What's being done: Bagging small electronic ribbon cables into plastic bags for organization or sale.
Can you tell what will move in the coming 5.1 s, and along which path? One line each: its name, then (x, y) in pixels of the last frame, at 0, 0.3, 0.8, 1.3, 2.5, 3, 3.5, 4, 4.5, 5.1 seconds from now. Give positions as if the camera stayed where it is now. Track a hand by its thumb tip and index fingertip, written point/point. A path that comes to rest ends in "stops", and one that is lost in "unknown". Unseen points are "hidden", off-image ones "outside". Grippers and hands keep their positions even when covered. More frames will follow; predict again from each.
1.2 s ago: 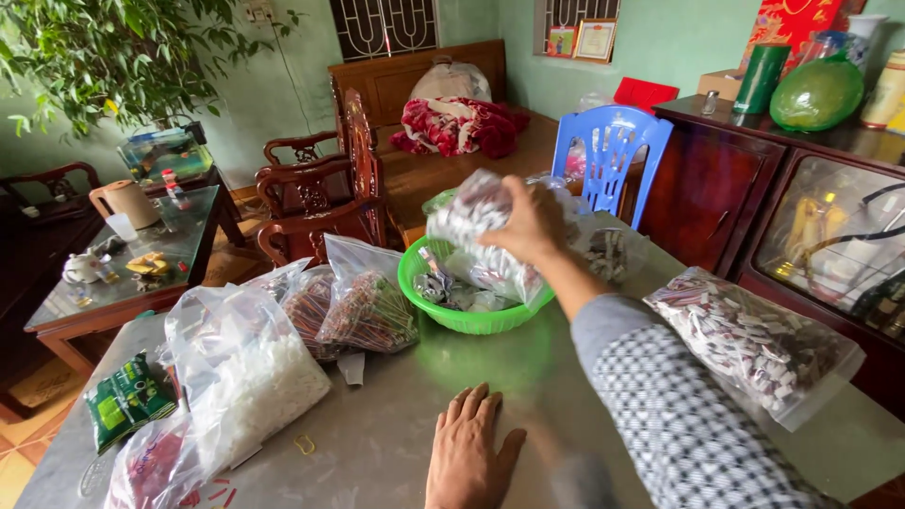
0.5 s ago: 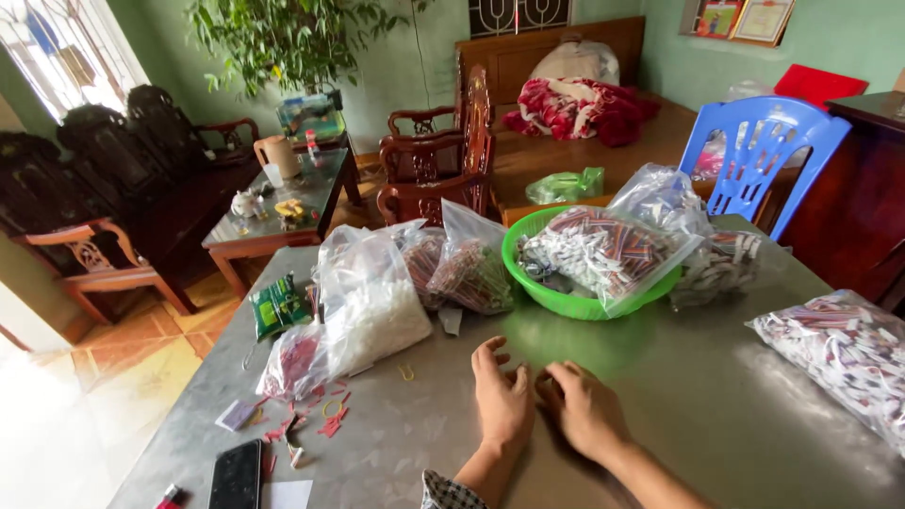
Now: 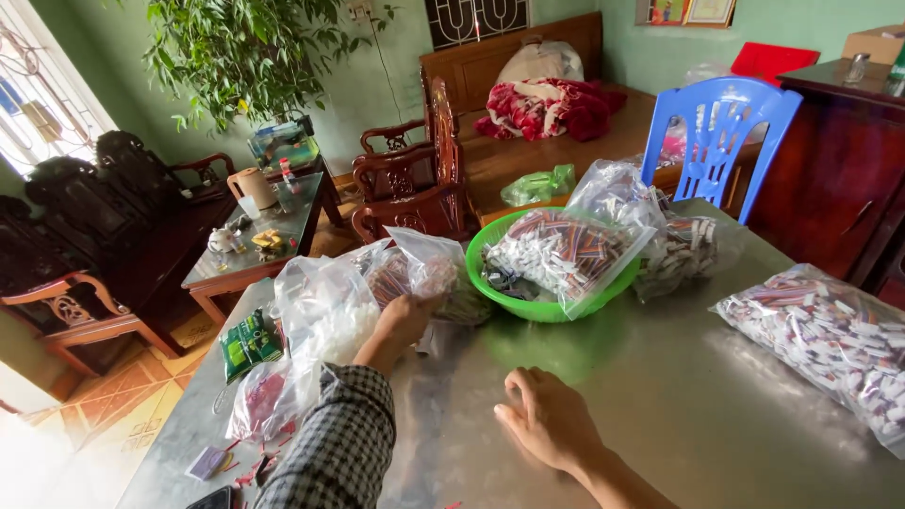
clear bag of multicolored ribbon cables: (441, 280) (456, 343) (451, 384) (429, 425) (449, 425) (477, 413) (476, 410) (468, 374) (455, 357) (455, 358)
left hand: (437, 296)/(434, 321) (496, 390)/(513, 386) (386, 420)/(385, 405) (408, 502)/(430, 499) (380, 468)/outside (445, 339)/(436, 350) (449, 284)/(448, 307) (443, 248)/(439, 273) (446, 294)/(397, 253) (317, 289)/(225, 262)
right hand: (499, 411)/(514, 395) (521, 394)/(512, 390) (482, 439)/(513, 397) outside/(440, 507) (522, 461)/(524, 434) (580, 437)/(565, 429) (550, 433)/(546, 422) (546, 449)/(538, 421) (547, 449)/(544, 434) (538, 451)/(539, 436)

